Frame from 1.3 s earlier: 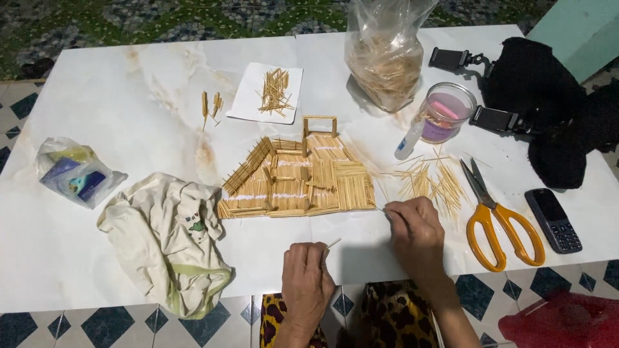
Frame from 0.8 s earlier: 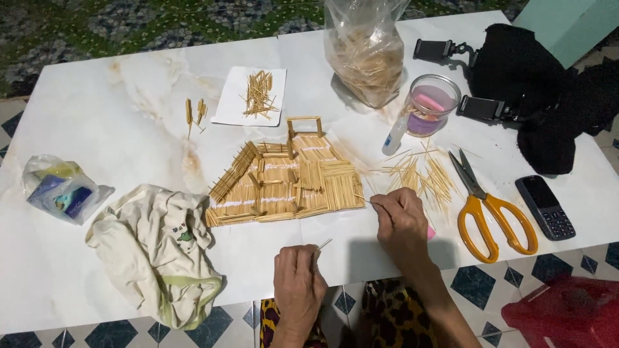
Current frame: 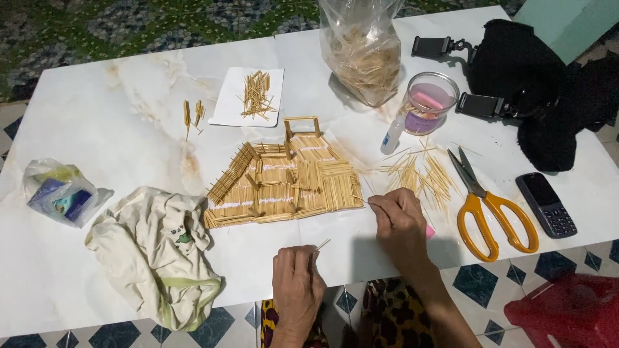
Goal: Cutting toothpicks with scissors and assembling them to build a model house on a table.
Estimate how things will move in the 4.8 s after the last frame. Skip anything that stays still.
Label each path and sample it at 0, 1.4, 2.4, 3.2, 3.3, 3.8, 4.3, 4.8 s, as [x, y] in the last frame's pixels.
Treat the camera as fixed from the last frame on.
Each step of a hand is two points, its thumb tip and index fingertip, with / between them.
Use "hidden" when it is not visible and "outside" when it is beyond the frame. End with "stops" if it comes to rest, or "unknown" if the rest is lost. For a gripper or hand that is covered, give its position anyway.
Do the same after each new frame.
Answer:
small bunch of toothpicks: [322, 246] [320, 248] [362, 256] [378, 187] [378, 187] [373, 187] [371, 185] [369, 181]
left hand: [310, 257]/[315, 251] [311, 256]/[314, 252] [362, 264]/[360, 258] [322, 252]/[319, 239] stops
right hand: [376, 203]/[372, 198] [363, 201]/[360, 203] [368, 248]/[365, 247] [384, 189]/[381, 187] [383, 189]/[381, 186] [378, 190]/[375, 189] [375, 189]/[372, 188] [374, 186]/[371, 184]

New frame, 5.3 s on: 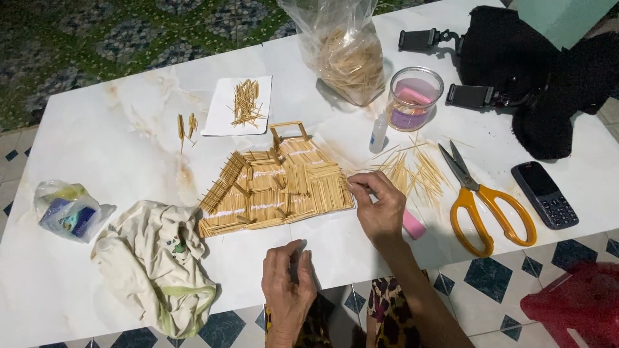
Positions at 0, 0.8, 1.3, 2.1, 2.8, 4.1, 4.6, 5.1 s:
small bunch of toothpicks: [346, 182] [350, 208] [335, 274] [343, 194] [344, 194] [434, 196] hidden hidden
left hand: [303, 255]/[303, 243] [314, 259]/[307, 242] [316, 287]/[328, 279] [280, 263]/[278, 242] [283, 260]/[281, 241] [230, 292]/[227, 265] unknown
right hand: [351, 184]/[349, 183] [358, 210]/[355, 211] [348, 272]/[346, 274] [355, 206]/[350, 210] [352, 201]/[348, 203] [441, 201]/[436, 201] [395, 192]/[410, 190] [420, 183]/[422, 189]

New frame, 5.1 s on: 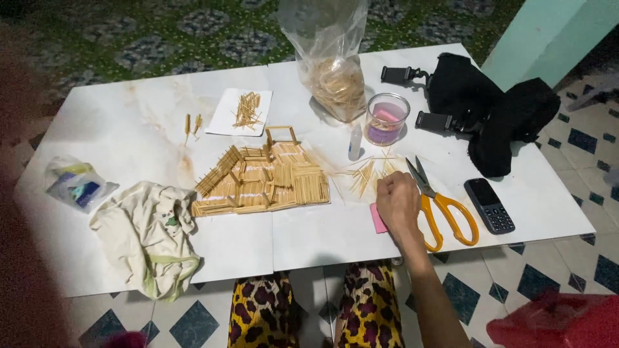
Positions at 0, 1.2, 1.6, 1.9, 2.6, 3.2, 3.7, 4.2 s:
orange-handled scissors: [430, 195] [430, 195] [430, 195] [430, 195] [465, 190] [430, 229] [414, 233] [406, 268]
small bunch of toothpicks: hidden [348, 217] [370, 248] [393, 255] [376, 237] [394, 256] [385, 238] [375, 221]
left hand: [23, 111]/[41, 65] [348, 220]/[351, 213] [385, 262]/[388, 261] [399, 266]/[397, 268] [373, 236]/[375, 241] [401, 269]/[408, 272] [406, 288]/[404, 299] [377, 230]/[387, 230]
right hand: [383, 183]/[385, 188] [390, 241]/[387, 235] [382, 257]/[380, 255] [418, 249]/[416, 234] [462, 220]/[466, 205] [420, 262]/[429, 218] [404, 261]/[403, 231] [402, 312]/[413, 261]

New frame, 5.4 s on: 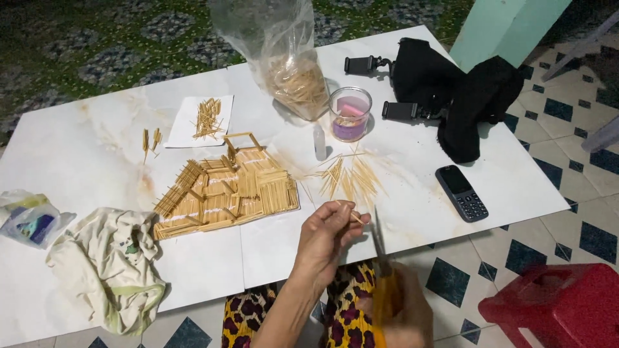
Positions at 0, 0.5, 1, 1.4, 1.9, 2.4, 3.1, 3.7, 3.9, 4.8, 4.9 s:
orange-handled scissors: [383, 269] [370, 265] [369, 254] [392, 227] [403, 194] stops
small pink block: [349, 215] [349, 215] [349, 215] [349, 215] [349, 215] [349, 215] [318, 242] [334, 225] [327, 242] [317, 227] [317, 225]
small bunch of toothpicks: [357, 217] [349, 221] [350, 219] [338, 220] [304, 247] [302, 246] [315, 255] [310, 259] [308, 259] [300, 251] [286, 249]
left hand: [351, 210]/[352, 209] [344, 222]/[346, 220] [344, 216]/[344, 215] [332, 217]/[332, 217] [309, 264]/[314, 250] [306, 261]/[311, 247] [316, 264]/[320, 252] [314, 272]/[317, 266] [304, 266]/[309, 267] [297, 265]/[301, 265] [289, 260]/[291, 264]
right hand: [357, 305]/[381, 267] [342, 299]/[372, 260] [380, 252]/[371, 258] [369, 245]/[390, 236] [398, 210]/[412, 201] [327, 225]/[360, 214] [317, 249]/[314, 237] [331, 232]/[332, 220] [324, 250]/[313, 251] [316, 231]/[318, 217] [317, 230]/[317, 214]

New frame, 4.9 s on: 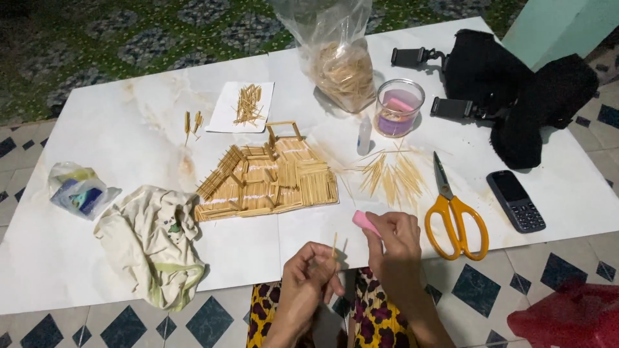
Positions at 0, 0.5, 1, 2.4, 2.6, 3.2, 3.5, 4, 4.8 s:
small bunch of toothpicks: [335, 245] [341, 252] [325, 243] [296, 234] stops
left hand: [337, 256]/[340, 260] [342, 260]/[344, 261] [323, 251]/[328, 252] [286, 242]/[291, 240] stops
right hand: [366, 228]/[369, 212] [351, 240]/[347, 246] [327, 240]/[328, 246] [336, 177]/[339, 179] [334, 177]/[338, 180] [335, 177]/[339, 180] [333, 177]/[337, 180] [333, 178]/[336, 180] [331, 176]/[332, 179]

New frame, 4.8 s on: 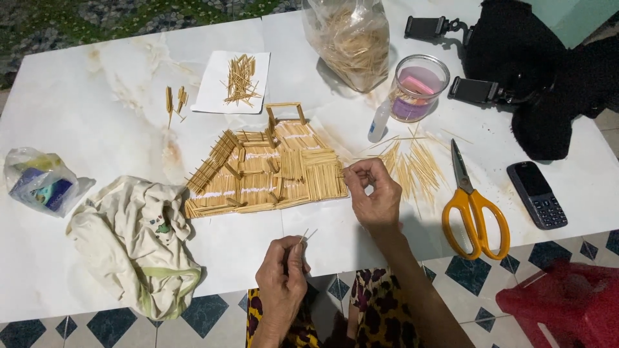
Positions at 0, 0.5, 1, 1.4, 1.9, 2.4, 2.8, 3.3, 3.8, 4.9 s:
single toothpick: [342, 171] [352, 161] [341, 168] [338, 165] [350, 166] [344, 166] [342, 166] [348, 164] [339, 165] [344, 157]
right hand: [348, 172]/[350, 175] [357, 176]/[358, 164] [345, 170]/[342, 172] [346, 167]/[341, 171] [359, 146]/[356, 147] [353, 148]/[349, 149] [351, 149]/[347, 150] [357, 145]/[354, 144] [344, 167]/[341, 170] [350, 157]/[346, 160]

